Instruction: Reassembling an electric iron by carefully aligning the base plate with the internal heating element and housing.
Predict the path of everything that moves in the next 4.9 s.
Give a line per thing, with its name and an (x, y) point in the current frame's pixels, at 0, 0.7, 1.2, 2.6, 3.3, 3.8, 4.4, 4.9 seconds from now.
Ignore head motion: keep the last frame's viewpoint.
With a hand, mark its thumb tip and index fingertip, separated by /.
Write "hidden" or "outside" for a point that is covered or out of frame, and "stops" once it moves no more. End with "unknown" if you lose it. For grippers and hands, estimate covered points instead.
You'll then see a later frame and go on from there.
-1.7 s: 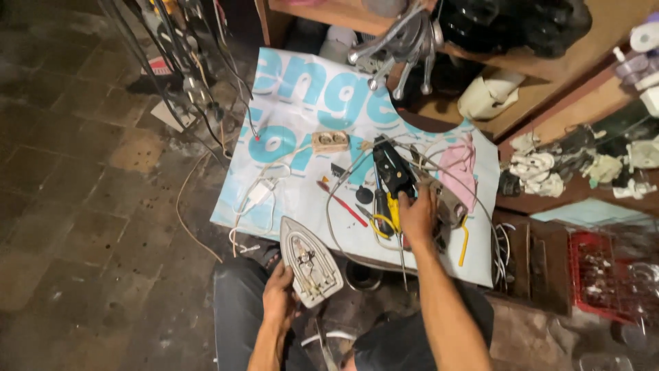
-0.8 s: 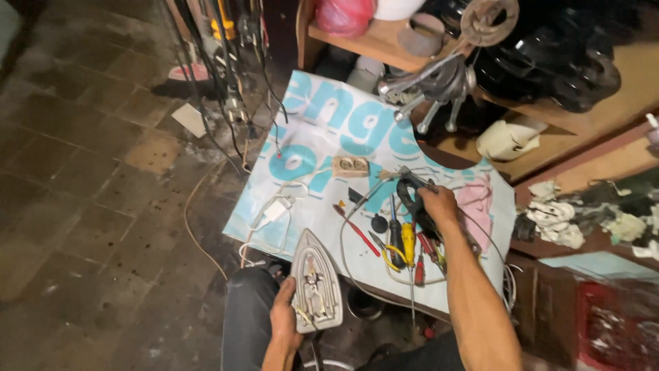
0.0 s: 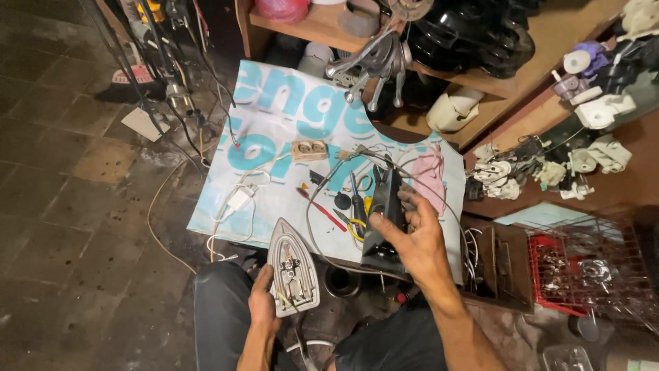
grey metal iron soleplate: (292, 270) (294, 269) (296, 271) (301, 271) (337, 284) (329, 273) (313, 255) (316, 250)
black iron housing with handle: (384, 222) (379, 238) (384, 243) (386, 257) (382, 264) stops
left hand: (267, 272)/(271, 266) (268, 273)/(275, 266) (270, 274)/(277, 264) (302, 270)/(293, 247) (344, 271)/(324, 248) (338, 265)/(317, 246) (340, 263)/(298, 241) (339, 266)/(303, 235)
right hand: (376, 223)/(399, 194) (398, 244)/(389, 221) (398, 263)/(391, 234) (419, 255)/(395, 238) (415, 263)/(390, 239) (417, 266)/(394, 239) (415, 264)/(393, 242) (409, 263)/(387, 244)

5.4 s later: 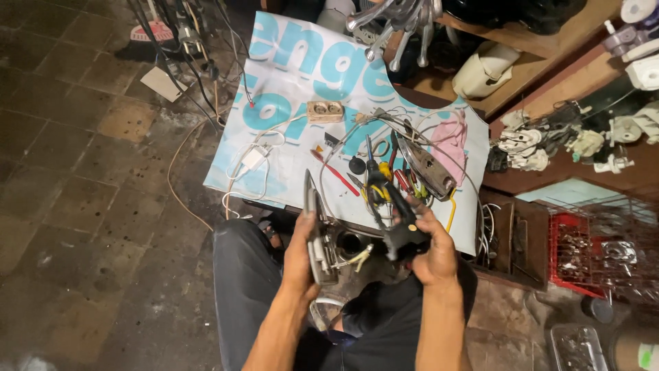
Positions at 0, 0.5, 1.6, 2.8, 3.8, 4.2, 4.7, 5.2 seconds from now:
grey metal iron soleplate: (317, 229) (305, 206) (296, 186) (292, 182) stops
black iron housing with handle: (394, 216) (385, 151) stops
red-handled screwdriver: hidden hidden hidden (421, 213) (343, 236) (345, 248) (327, 231) (327, 231)
short cream-sleeved wire piece: (359, 258) (359, 258) hidden hidden hidden hidden (293, 185) (297, 184)
left hand: (312, 211)/(308, 197) (290, 200)/(287, 199) (286, 194)/(279, 205) (295, 213)/(293, 205) (322, 230)/(326, 240) (298, 219)/(296, 212) (305, 208)/(302, 200) (304, 208)/(303, 202)
right hand: (419, 224)/(409, 198) (393, 177)/(387, 155) (386, 205)/(393, 201) (417, 215)/(421, 213) (384, 231)/(379, 230) (347, 225)/(338, 224) (327, 229)/(323, 226) (326, 227)/(322, 226)

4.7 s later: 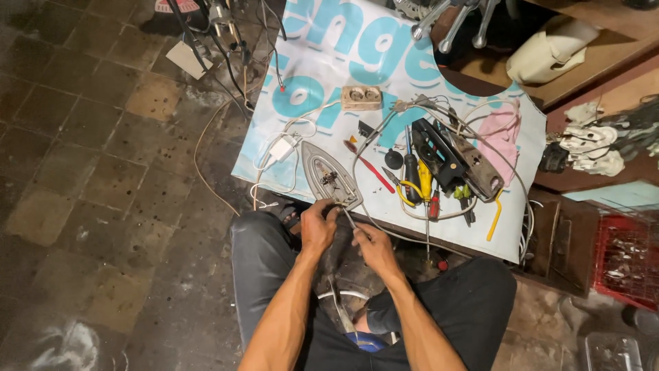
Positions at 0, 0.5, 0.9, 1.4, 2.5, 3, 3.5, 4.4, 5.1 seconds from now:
red-handled screwdriver: (358, 233) (360, 231) (369, 239) (357, 226) (348, 220) (350, 209) (353, 205) stops
right hand: (358, 231)/(354, 226) (357, 230)/(353, 227) (357, 226)/(351, 227) (353, 225)/(358, 224) (350, 227)/(352, 221) stops

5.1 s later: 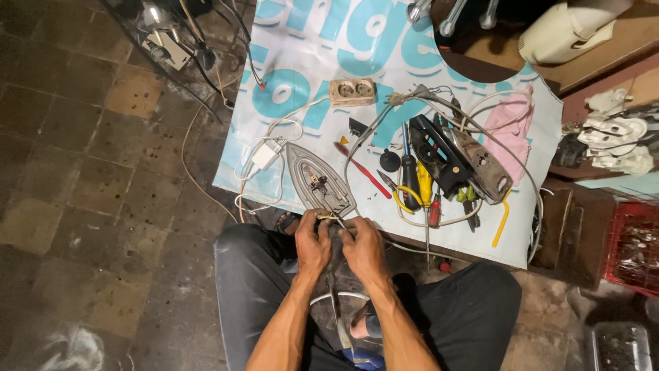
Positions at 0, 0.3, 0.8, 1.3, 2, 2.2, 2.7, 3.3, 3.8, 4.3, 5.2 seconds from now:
red-handled screwdriver: (345, 228) (344, 228) (343, 228) (344, 228) (359, 218) (393, 204) (440, 203) (400, 210) (355, 218) stops
short cream-sleeved wire piece: (326, 216) (326, 216) (325, 217) (325, 216) (311, 213) (296, 210) (249, 234) (235, 266) (185, 247) (198, 261) (217, 279)
left hand: (328, 219)/(331, 216) (327, 217)/(330, 215) (328, 219)/(331, 216) (328, 219)/(331, 217) (318, 216)/(321, 216) (302, 212)/(302, 213) (253, 235)/(254, 235) (240, 270)/(244, 263) (192, 253)/(191, 254) (290, 326)/(286, 318) (220, 286)/(223, 281)
right hand: (342, 232)/(345, 225) (344, 230)/(340, 226) (343, 229)/(340, 224) (339, 232)/(340, 225) (353, 220)/(353, 220) (377, 209)/(380, 201) (389, 186)/(386, 181) (385, 160)/(383, 159) (327, 246)/(332, 243) (305, 225)/(308, 224) (303, 262)/(303, 258)

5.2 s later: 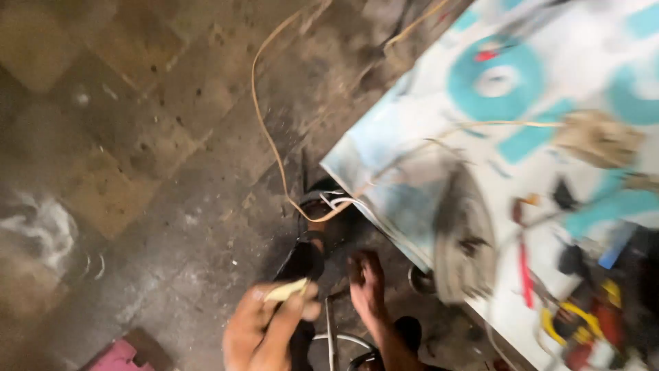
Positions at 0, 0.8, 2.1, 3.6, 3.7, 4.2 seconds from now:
short cream-sleeved wire piece: (286, 291) outside outside outside outside outside
left hand: (292, 308)/(295, 299) outside/(410, 369) outside outside outside outside
right hand: (350, 265)/(351, 259) outside outside outside outside outside/(456, 358)

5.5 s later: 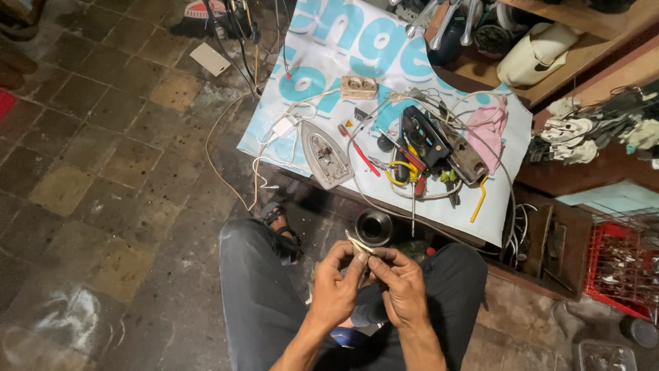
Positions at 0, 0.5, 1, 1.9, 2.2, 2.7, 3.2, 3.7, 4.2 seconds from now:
short cream-sleeved wire piece: (359, 244) (353, 244) (353, 255) (298, 217) (299, 192) (327, 184) (347, 203) (354, 219) (365, 236)
left hand: (366, 259)/(368, 258) (360, 257)/(365, 257) (361, 265)/(362, 262) (309, 224)/(312, 220) (302, 201)/(303, 195) (325, 194)/(324, 189) (345, 212)/(341, 212) (351, 233)/(349, 230) (360, 255)/(359, 248)
right hand: (372, 265)/(372, 253) (367, 265)/(367, 253) (366, 270)/(365, 265) (343, 258)/(341, 244) (352, 247)/(350, 240) (343, 214)/(344, 202) (351, 214)/(351, 210) (357, 230)/(355, 227) (372, 243)/(368, 239)

